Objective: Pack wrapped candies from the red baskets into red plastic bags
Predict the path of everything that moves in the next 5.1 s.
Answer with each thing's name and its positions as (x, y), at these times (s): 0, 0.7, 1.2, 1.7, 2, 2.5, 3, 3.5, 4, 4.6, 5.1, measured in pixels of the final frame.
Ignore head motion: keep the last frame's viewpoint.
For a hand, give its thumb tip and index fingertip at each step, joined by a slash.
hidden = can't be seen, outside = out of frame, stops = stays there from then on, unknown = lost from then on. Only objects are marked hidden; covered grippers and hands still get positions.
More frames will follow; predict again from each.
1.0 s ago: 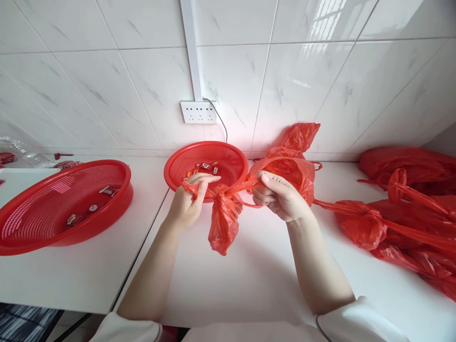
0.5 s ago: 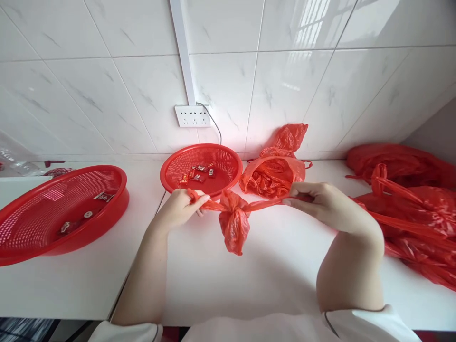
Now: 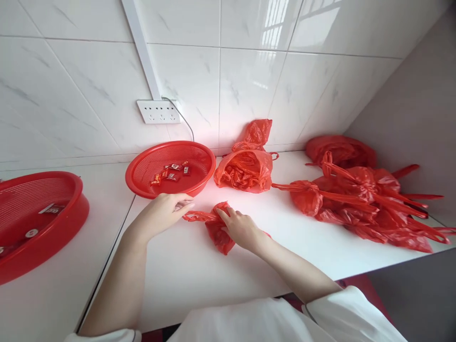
small knotted red plastic bag: (221, 229) (343, 209) hidden hidden hidden hidden hidden hidden hidden hidden hidden
red plastic bag holding spare bags: (244, 171) (244, 171) (244, 171) (239, 185) (235, 189) (231, 210) (255, 177) stops
red plastic bag with handles: hidden hidden hidden hidden hidden (174, 185) (186, 207) (197, 185) (201, 195) (219, 216) (209, 225)
left hand: (194, 204)/(196, 204) (189, 203)/(191, 198) (187, 205)/(191, 201) (191, 204)/(195, 204) (208, 204)/(208, 186) (156, 176)/(168, 173) unknown
right hand: (223, 226)/(218, 210) (329, 201)/(324, 192) (249, 175)/(247, 168) (252, 161)/(254, 166) (247, 173)/(248, 182) (223, 229)/(221, 224) (206, 199)/(207, 175) (210, 192)/(213, 194) (228, 168)/(234, 173) (231, 191)/(221, 200) (217, 220)/(211, 226)

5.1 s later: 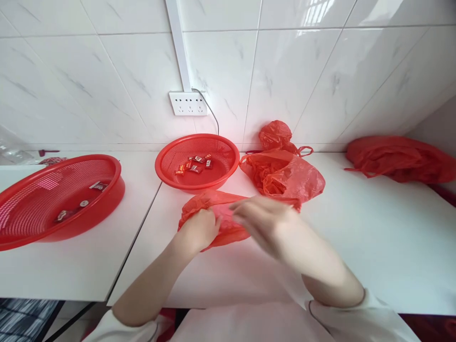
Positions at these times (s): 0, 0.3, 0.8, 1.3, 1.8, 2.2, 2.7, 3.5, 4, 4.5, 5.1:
red plastic bag with handles: (228, 219) (223, 222) (216, 226) (212, 222) stops
round red mesh basket: (197, 162) (197, 162) (197, 162) (197, 162) (194, 155) (196, 148) (215, 150) (194, 147) (196, 144) (222, 151) (204, 146)
orange-red wrapped candy: hidden hidden hidden hidden hidden hidden hidden (220, 203) (219, 218) stops

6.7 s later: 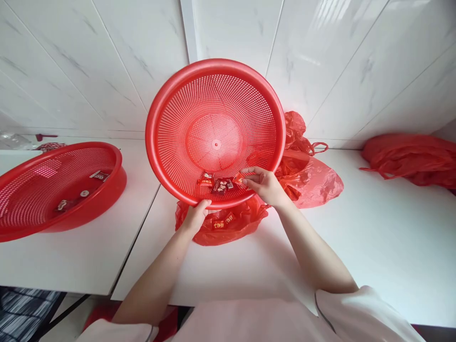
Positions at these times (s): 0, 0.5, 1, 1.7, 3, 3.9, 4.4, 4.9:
round red mesh basket: (215, 135) (204, 133) (214, 136) (239, 147) (187, 132) (260, 153) (225, 143) (190, 133)
orange-red wrapped candy: (239, 180) (233, 188) (227, 221) stops
red and gold wrapped candy: (206, 183) (206, 183) (206, 183) (206, 183) (223, 195) hidden hidden hidden
small red and white wrapped candy: (207, 176) (207, 176) (207, 176) (207, 176) (207, 176) (223, 196) (231, 186) hidden
left hand: (212, 199)/(213, 198) (207, 196)/(205, 183) (213, 199)/(215, 191) (223, 206)/(226, 200) (199, 192)/(199, 185) (234, 217)/(234, 201) (217, 200)/(220, 192) (203, 193)/(204, 185)
right hand: (243, 180)/(241, 173) (237, 191)/(235, 185) (234, 189)/(225, 184) (238, 182)/(231, 180) (234, 191)/(227, 193) (226, 200)/(223, 196) (235, 188)/(227, 186) (233, 200)/(220, 195)

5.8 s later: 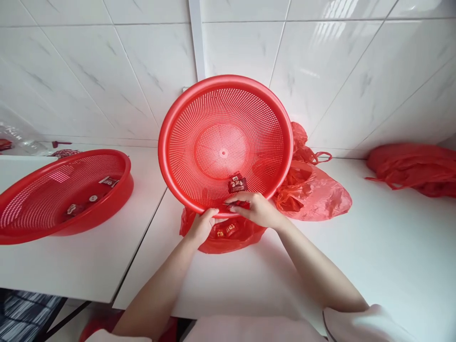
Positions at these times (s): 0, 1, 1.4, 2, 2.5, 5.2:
round red mesh basket: (225, 147) (199, 139) (240, 149) (208, 143) (214, 147) (42, 195)
dark red candy packet: (229, 201) (224, 213) (224, 213) (224, 213) hidden hidden
dark red and white candy packet: (235, 184) (235, 184) (239, 188) (236, 195) (222, 220) (222, 220)
dark red candy packet with white label: (241, 181) (241, 181) (241, 181) (241, 181) (232, 182) (233, 220)
left hand: (220, 208)/(224, 201) (205, 199)/(206, 190) (223, 212)/(226, 212) (208, 201)/(209, 199) (211, 202)/(212, 198) unknown
right hand: (233, 209)/(225, 202) (235, 204)/(226, 202) (247, 193)/(235, 186) (245, 190)/(244, 197) (238, 196)/(234, 186) (216, 210)/(220, 192)

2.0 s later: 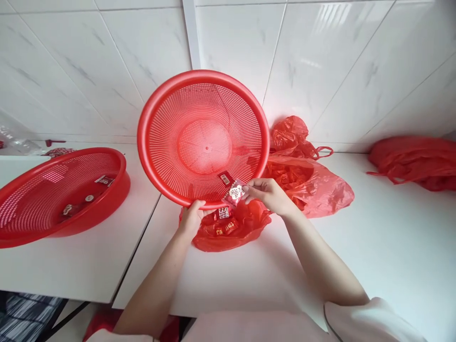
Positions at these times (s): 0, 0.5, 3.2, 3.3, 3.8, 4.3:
round red mesh basket: (204, 141) (211, 144) (27, 201) outside (31, 229) (46, 208)
round red mesh basket: (59, 196) (59, 196) hidden hidden (203, 162) (203, 162)
dark red and white candy packet: (235, 194) (221, 219) stops
dark red candy packet with white label: (225, 179) (231, 181) (232, 220) stops
right hand: (244, 189)/(243, 195) (236, 195)/(233, 185) (213, 212)/(218, 193) (159, 237)/(159, 214) unknown

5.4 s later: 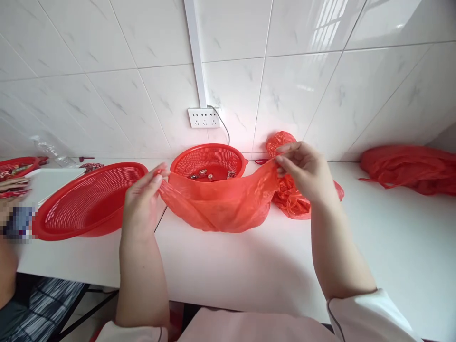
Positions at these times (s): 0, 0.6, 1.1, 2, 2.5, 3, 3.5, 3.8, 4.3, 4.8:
red plastic bag with handles: (221, 203) (230, 216) (223, 210) (233, 205) (250, 194) (252, 229) (382, 242) (428, 222) stops
crumpled red plastic bag: hidden hidden hidden hidden hidden hidden hidden hidden (282, 185) (249, 194)
left hand: (162, 178)/(167, 173) (235, 172)/(230, 189) (227, 173)/(237, 176) (219, 180)/(233, 170) (213, 179)/(214, 195) (226, 191)/(229, 192) (219, 190)/(220, 189) (225, 194)/(226, 191) (225, 196)/(228, 193) (248, 192)/(246, 173)
right hand: (278, 162)/(276, 156) (243, 175)/(226, 163) (251, 193)/(248, 194) (249, 174)/(248, 181) (306, 171)/(300, 174) (259, 229)/(251, 220) (412, 236)/(394, 227) (315, 198)/(306, 196) (289, 181)/(281, 180) (268, 179)/(264, 177)

